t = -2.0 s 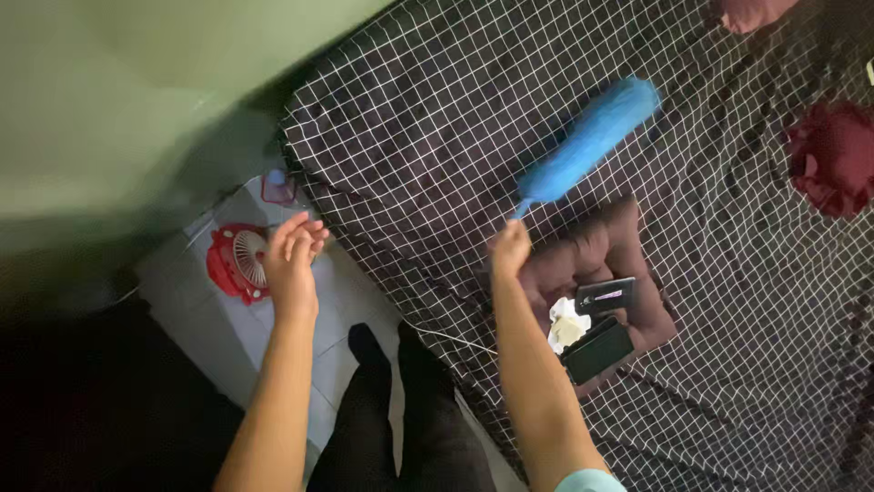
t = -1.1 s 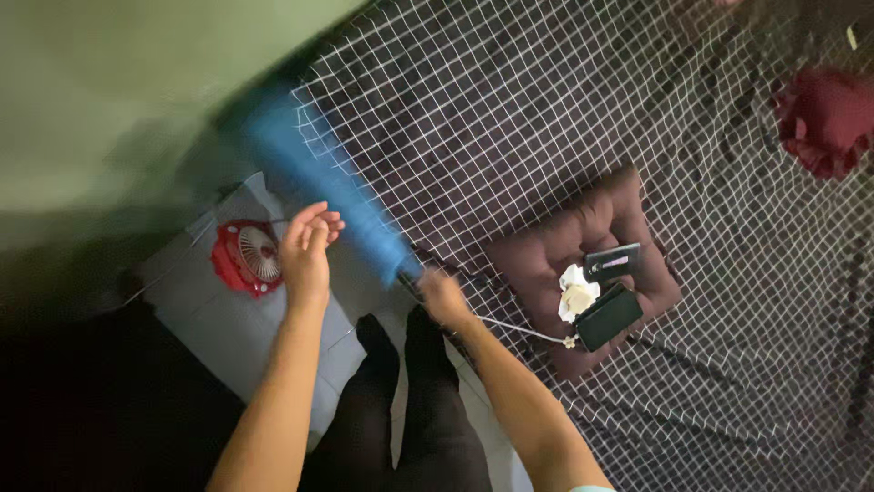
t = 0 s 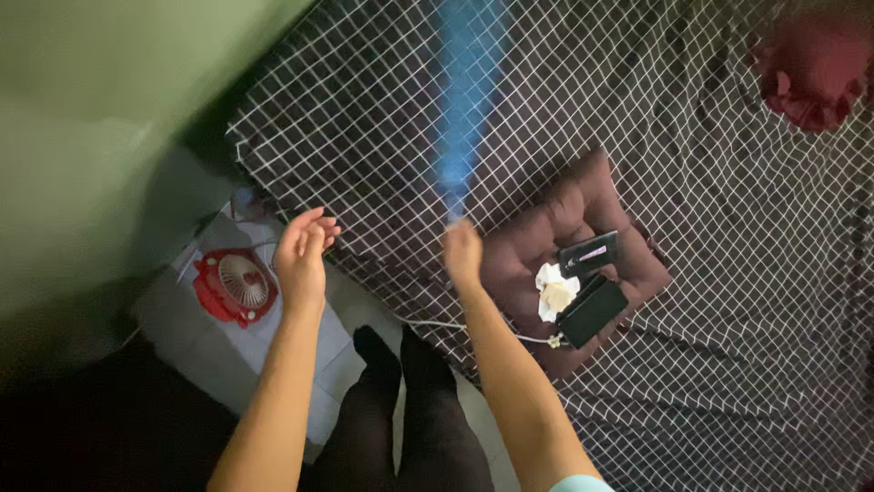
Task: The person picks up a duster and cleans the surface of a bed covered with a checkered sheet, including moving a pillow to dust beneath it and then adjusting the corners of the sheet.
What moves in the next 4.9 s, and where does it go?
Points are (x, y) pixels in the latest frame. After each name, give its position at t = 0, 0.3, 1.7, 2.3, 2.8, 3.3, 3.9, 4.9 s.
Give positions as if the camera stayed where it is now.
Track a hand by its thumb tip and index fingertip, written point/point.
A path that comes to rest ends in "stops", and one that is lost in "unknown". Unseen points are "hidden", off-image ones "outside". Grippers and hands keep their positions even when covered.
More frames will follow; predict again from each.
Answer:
blue feather duster: (466, 102) (404, 110) (341, 156) (315, 211) (500, 123) (584, 153) (611, 75) (561, 57)
left hand: (317, 226)/(323, 211) (331, 213)/(335, 198) (405, 149)/(411, 137) (389, 149)/(398, 136) (367, 163)/(377, 148) (346, 152)/(357, 137) (313, 153)/(319, 139) (206, 164)/(203, 171)
right hand: (449, 230)/(446, 230) (431, 230)/(429, 229) (454, 222)/(448, 212) (426, 251)/(421, 238) (435, 221)/(435, 222) (486, 199)/(482, 198) (524, 160)/(517, 167) (410, 168)/(409, 133)

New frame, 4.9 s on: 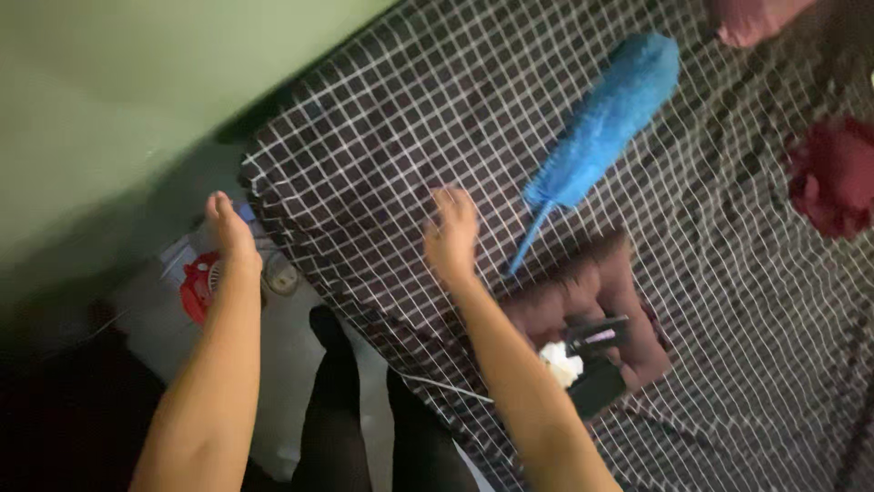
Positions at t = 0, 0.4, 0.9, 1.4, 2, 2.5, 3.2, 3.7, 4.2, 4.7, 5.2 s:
black checkered bed sheet: (615, 205) (615, 205) (515, 183) (486, 178) (599, 207) (650, 236) (646, 244) (645, 234) (626, 244) (550, 242) (516, 223)
left hand: (219, 192)/(214, 194) (250, 190)/(268, 193) (259, 189)/(270, 190) (213, 165)/(222, 152) (385, 237)/(414, 216) (288, 229)/(314, 213) (178, 154)/(193, 157) (181, 153)/(199, 159) (192, 162)/(200, 167) (209, 149)/(217, 156) (252, 166)/(255, 172)
right hand: (432, 227)/(438, 193) (298, 201)/(283, 176) (300, 181)/(293, 162) (337, 202)/(334, 184) (450, 228)/(437, 207) (386, 200)/(405, 150) (286, 319)/(279, 280) (332, 344)/(318, 313) (293, 317)/(289, 305) (288, 313)/(282, 276) (305, 294)/(299, 274)

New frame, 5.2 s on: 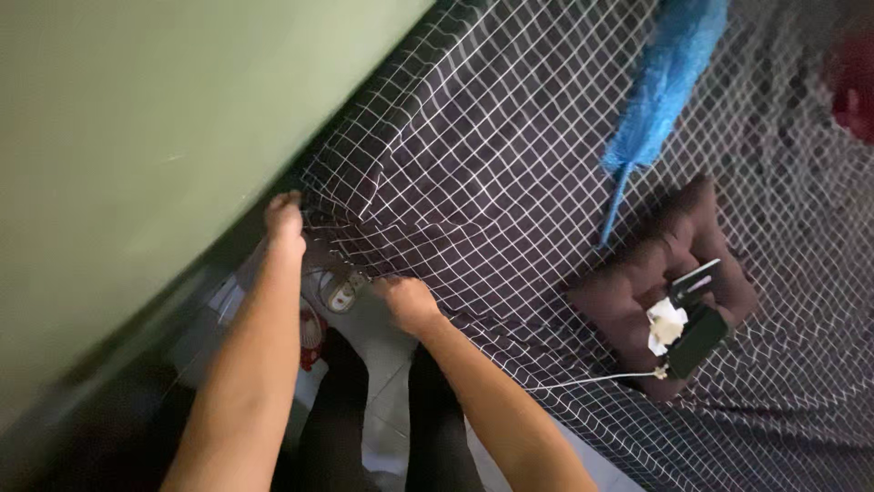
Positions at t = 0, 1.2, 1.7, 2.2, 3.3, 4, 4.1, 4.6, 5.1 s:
black checkered bed sheet: (587, 191) (576, 188) (578, 189) (595, 190) (574, 187) (571, 208) (572, 208) (577, 214) (573, 208)
left hand: (296, 189)/(299, 194) (317, 165)/(307, 175) (329, 161)/(320, 170) (365, 136)/(343, 135) (309, 199)/(315, 201) (310, 193)/(308, 194) (312, 202)/(314, 203) (342, 248)/(353, 250) (356, 247)/(346, 240)
right hand: (394, 306)/(382, 287) (387, 240)/(389, 229) (392, 255)/(392, 250) (388, 273)/(407, 257) (381, 262)/(385, 262) (378, 278)/(380, 276) (384, 276)/(383, 272) (395, 277)/(389, 271) (397, 277)/(391, 271)

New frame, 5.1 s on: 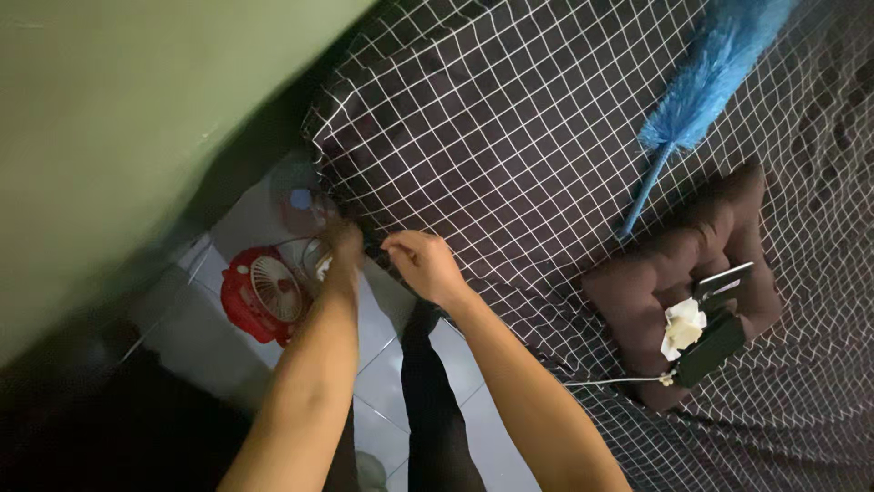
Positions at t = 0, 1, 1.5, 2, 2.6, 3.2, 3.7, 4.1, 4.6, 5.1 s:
black checkered bed sheet: (601, 191) (603, 183) (597, 184) (644, 177) (651, 171) (795, 330) stops
brown tufted cushion: (686, 284) (686, 284) (686, 284) (686, 284) (686, 284) (686, 284) (686, 284) (686, 284) (665, 271) (666, 270)
left hand: (351, 209)/(342, 201) (306, 160)/(296, 152) (312, 169)/(302, 166) (403, 259)/(391, 278) (415, 270)/(410, 288) (483, 281)/(477, 268) (582, 334)/(578, 316) (643, 304)/(632, 284) (625, 258)/(616, 221) (638, 245)/(627, 214)
right hand: (393, 248)/(386, 240) (403, 247)/(397, 241) (405, 237)/(398, 232) (455, 291)/(472, 286) (462, 314)/(464, 314) (511, 294)/(521, 268) (648, 341)/(654, 313) (694, 331)/(702, 310) (674, 334)/(686, 327) (675, 333)/(684, 323)

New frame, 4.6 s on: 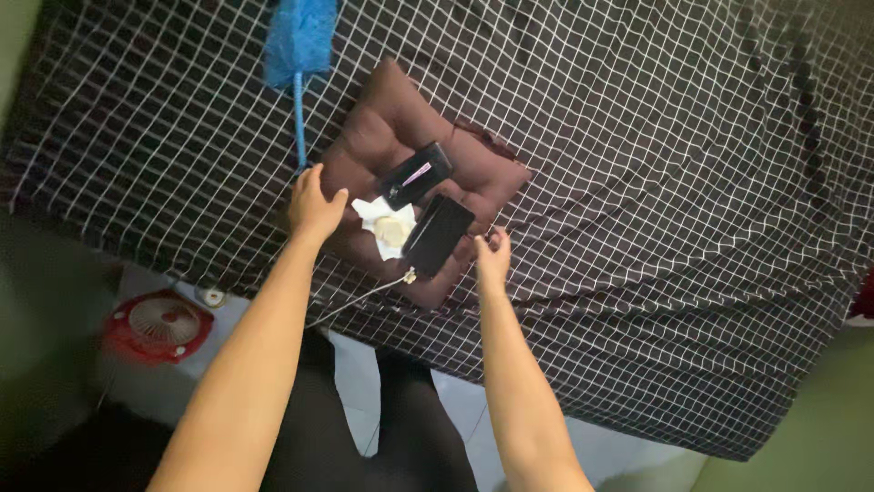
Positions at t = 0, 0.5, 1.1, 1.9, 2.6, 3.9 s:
blue feather duster: (300, 52) (300, 52) (300, 52) (300, 52) (300, 52) (324, 20)
brown tufted cushion: (412, 184) (407, 183) (376, 174) (143, 111) (124, 111) (65, 90)
black phone with pink label: (415, 175) (414, 174) (369, 163) (125, 91) (93, 83) (75, 78)
black phone with charging cable: (438, 235) (437, 234) (402, 227) (196, 161) (163, 154) (134, 150)
crumpled white tissue: (386, 225) (387, 228) (346, 224) (125, 171) (92, 157) (80, 153)
left hand: (344, 189)/(318, 163) (347, 174)/(327, 151) (306, 165)/(286, 140) (49, 110)/(13, 87) (26, 93)/outside (226, 156)/(208, 119)
right hand: (480, 237)/(497, 225) (468, 236)/(484, 223) (451, 230)/(467, 212) (268, 158)/(290, 140) (231, 159)/(251, 136) (357, 150)/(362, 131)

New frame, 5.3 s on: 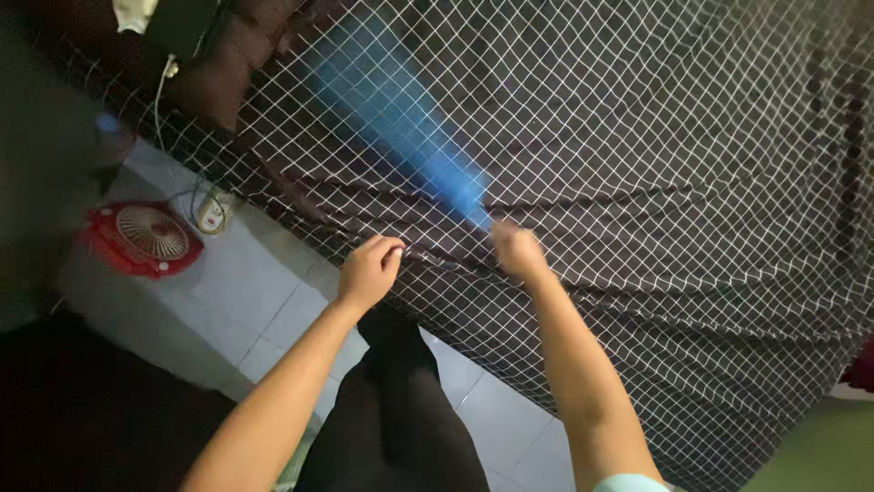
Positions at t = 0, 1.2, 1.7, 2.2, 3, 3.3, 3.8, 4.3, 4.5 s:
blue feather duster: (403, 126) (626, 141) (713, 148) (583, 112) (672, 91) (390, 314) (563, 114) (645, 72) (516, 81)
left hand: (397, 250)/(400, 247) (498, 272)/(501, 268) (511, 273)/(513, 268) (473, 286)/(477, 280) (451, 295)/(455, 288) (451, 299)/(454, 293) (438, 301)/(442, 295) (423, 310)/(428, 303) (416, 314)/(420, 307)
right hand: (498, 236)/(491, 230) (597, 247)/(595, 246) (640, 228)/(630, 233) (612, 231)/(613, 210) (605, 212)/(608, 192) (533, 286)/(516, 275) (556, 222)/(549, 224) (582, 177)/(588, 160) (522, 171)/(516, 160)

